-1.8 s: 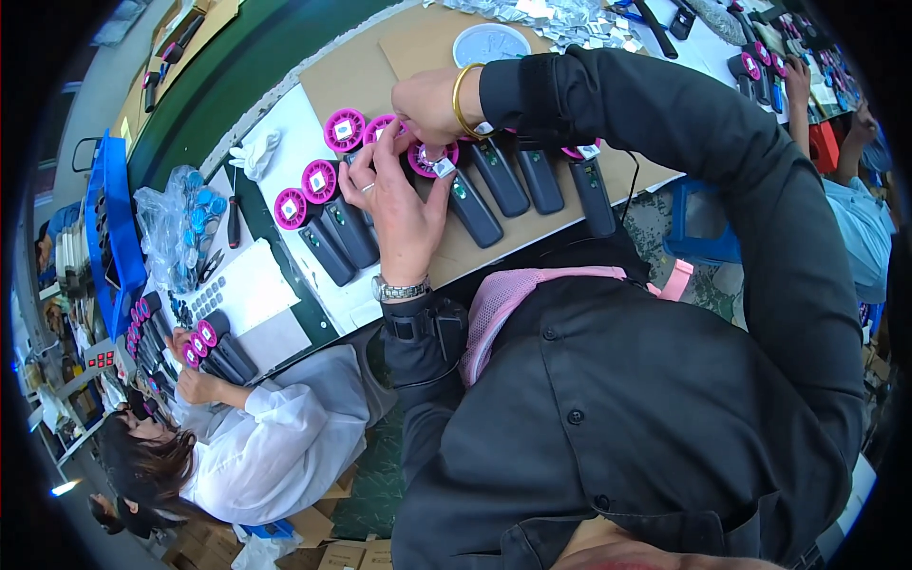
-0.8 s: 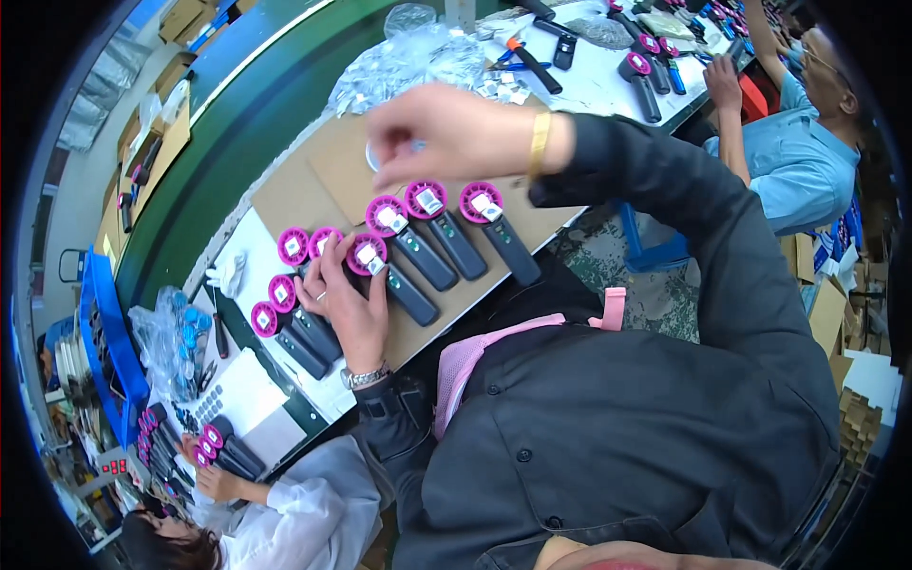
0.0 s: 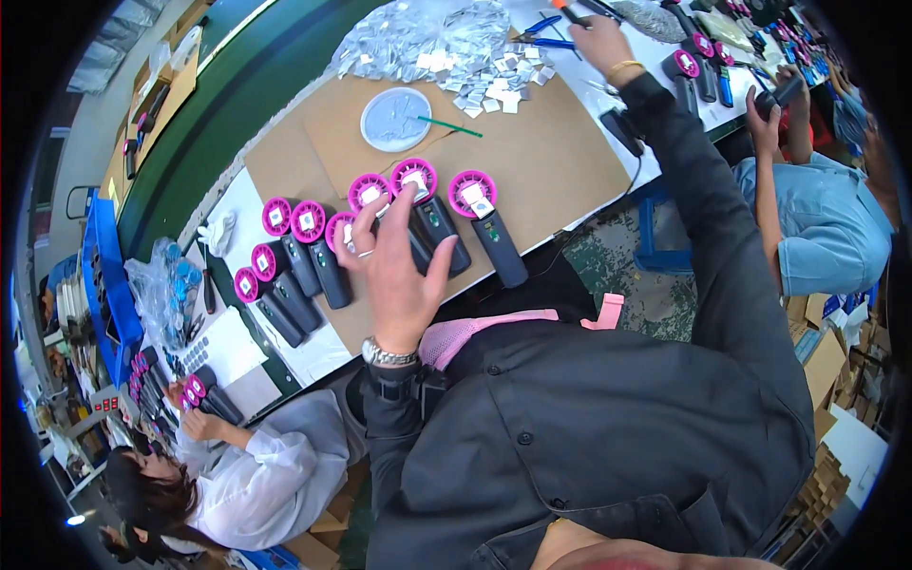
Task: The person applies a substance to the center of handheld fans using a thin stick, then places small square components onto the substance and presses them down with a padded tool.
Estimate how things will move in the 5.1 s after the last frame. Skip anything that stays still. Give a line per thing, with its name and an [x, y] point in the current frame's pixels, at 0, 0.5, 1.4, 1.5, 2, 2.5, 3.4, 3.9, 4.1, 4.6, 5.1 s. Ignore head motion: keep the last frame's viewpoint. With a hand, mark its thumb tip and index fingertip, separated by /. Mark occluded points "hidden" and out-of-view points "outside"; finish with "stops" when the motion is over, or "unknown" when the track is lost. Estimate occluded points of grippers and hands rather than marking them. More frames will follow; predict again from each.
cloth-padded hammer with orange and black handle: [567, 13] [571, 159] [485, 162] [490, 165] [484, 165] [479, 165] [472, 147] [403, 209] [395, 212] [389, 217] [387, 220]
left hand: [440, 249]/[404, 192] [464, 230]/[416, 160] [420, 210]/[351, 148] [420, 214]/[350, 149] [422, 213]/[345, 149] [417, 214]/[341, 150] [375, 243]/[304, 184] [358, 264]/[294, 213] [359, 261]/[286, 214] stops
right hand: [553, 30]/[565, 25] [611, 182]/[589, 146] [536, 175]/[498, 149] [543, 176]/[505, 152] [539, 170]/[491, 149] [542, 164]/[490, 151] [529, 160]/[482, 134] [464, 209]/[408, 195] [453, 213]/[398, 201] [457, 207]/[397, 206] [452, 206]/[393, 197]

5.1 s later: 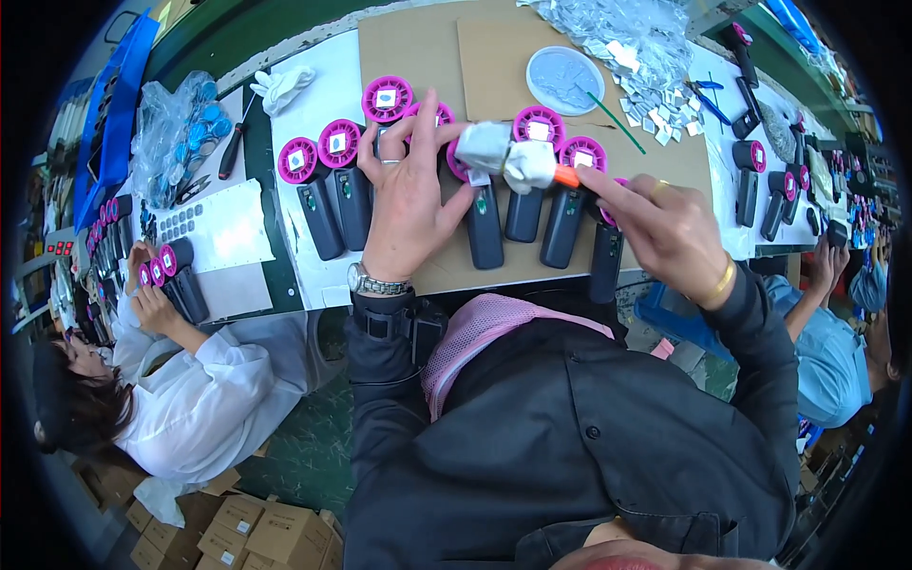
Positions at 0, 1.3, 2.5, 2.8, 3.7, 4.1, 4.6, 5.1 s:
cloth-padded hammer with orange and black handle: [563, 175] [720, 187] [752, 252] [738, 251] [723, 289] stops
black handheld fan with pink head: [608, 242] [608, 242] [641, 314] [623, 287] [647, 236] [664, 232] [672, 236] [676, 218]
black handheld fan with pink head: [569, 204] [569, 204] [619, 241] [597, 230] [582, 219] stops
small square metal plate: [620, 216] [620, 216] [653, 314] [634, 284] [653, 233] [670, 231] [680, 241] [685, 228]
small square metal plate: [573, 175] [573, 175] [623, 220] [608, 209] stops
left hand: [473, 183]/[431, 88] [550, 189]/[562, 139] [615, 324]/[671, 273] [586, 296]/[645, 253] [622, 252]/[659, 218] [630, 245]/[675, 204] [642, 238]/[691, 208] [647, 226]/[691, 196]
right hand: [626, 203]/[595, 161] [734, 229]/[747, 188] [744, 291]/[755, 260] [733, 291]/[743, 260] [723, 322]/[737, 294] [729, 325]/[744, 298] [729, 319]/[745, 294] [724, 322]/[738, 298]

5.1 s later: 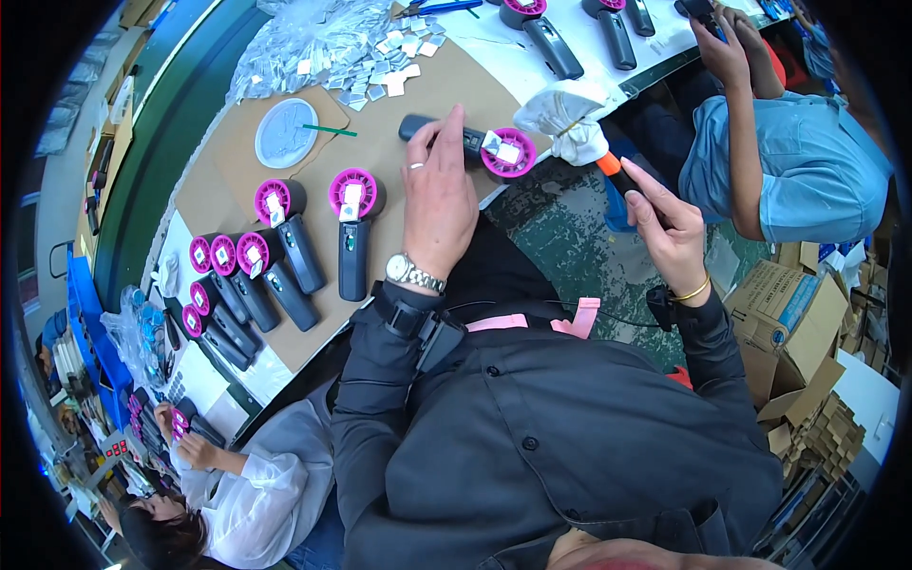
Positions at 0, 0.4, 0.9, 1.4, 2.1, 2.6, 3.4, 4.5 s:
cloth-padded hammer with orange and black handle: [604, 161] [611, 162] [587, 175] [557, 165] [573, 161] [571, 117] outside [413, 2]
black handheld fan with pink head: [470, 142] [470, 135] [453, 128] [447, 124] [451, 124] [447, 124] [447, 124] [411, 207]
small square metal plate: [492, 142] [486, 141] [465, 136] [466, 135] [467, 134] [460, 136] stops
left hand: [452, 174]/[461, 111] [494, 162]/[441, 107] [496, 171]/[427, 120] [503, 171]/[420, 114] [504, 168]/[416, 114] [498, 170]/[404, 117] [302, 261]/[268, 239] [359, 244]/[318, 227]
right hand: [627, 200]/[622, 162] [637, 200]/[630, 161] [629, 204]/[614, 168] [619, 200]/[596, 162] [630, 204]/[614, 160] [620, 166]/[612, 116] outside [446, 216]/[414, 212]

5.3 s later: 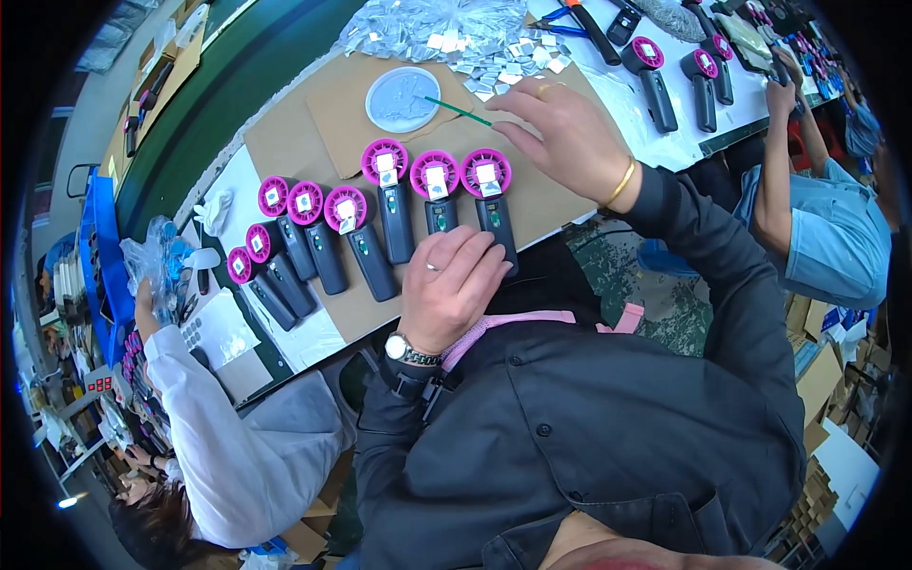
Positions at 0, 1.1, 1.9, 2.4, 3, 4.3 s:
left hand: [492, 261]/[494, 247] [485, 200]/[472, 120] [425, 213]/[418, 139] [435, 198]/[420, 122] [415, 203]/[393, 130] [391, 181]/[364, 123]
right hand: [505, 129]/[500, 113] [503, 181]/[497, 166] [456, 198]/[453, 178] [451, 178]/[448, 165] [447, 189]/[446, 174] [402, 168]/[394, 153]

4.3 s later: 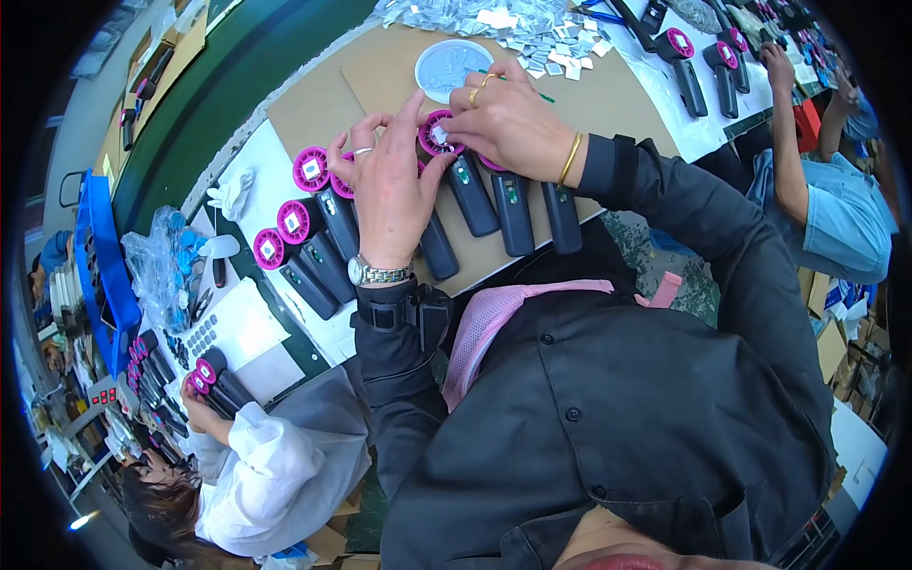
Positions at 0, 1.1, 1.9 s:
left hand: [444, 155]/[423, 91] [404, 203]/[365, 135] [407, 201]/[369, 142]
right hand: [457, 141]/[447, 126] [419, 180]/[406, 170] [418, 202]/[407, 178]

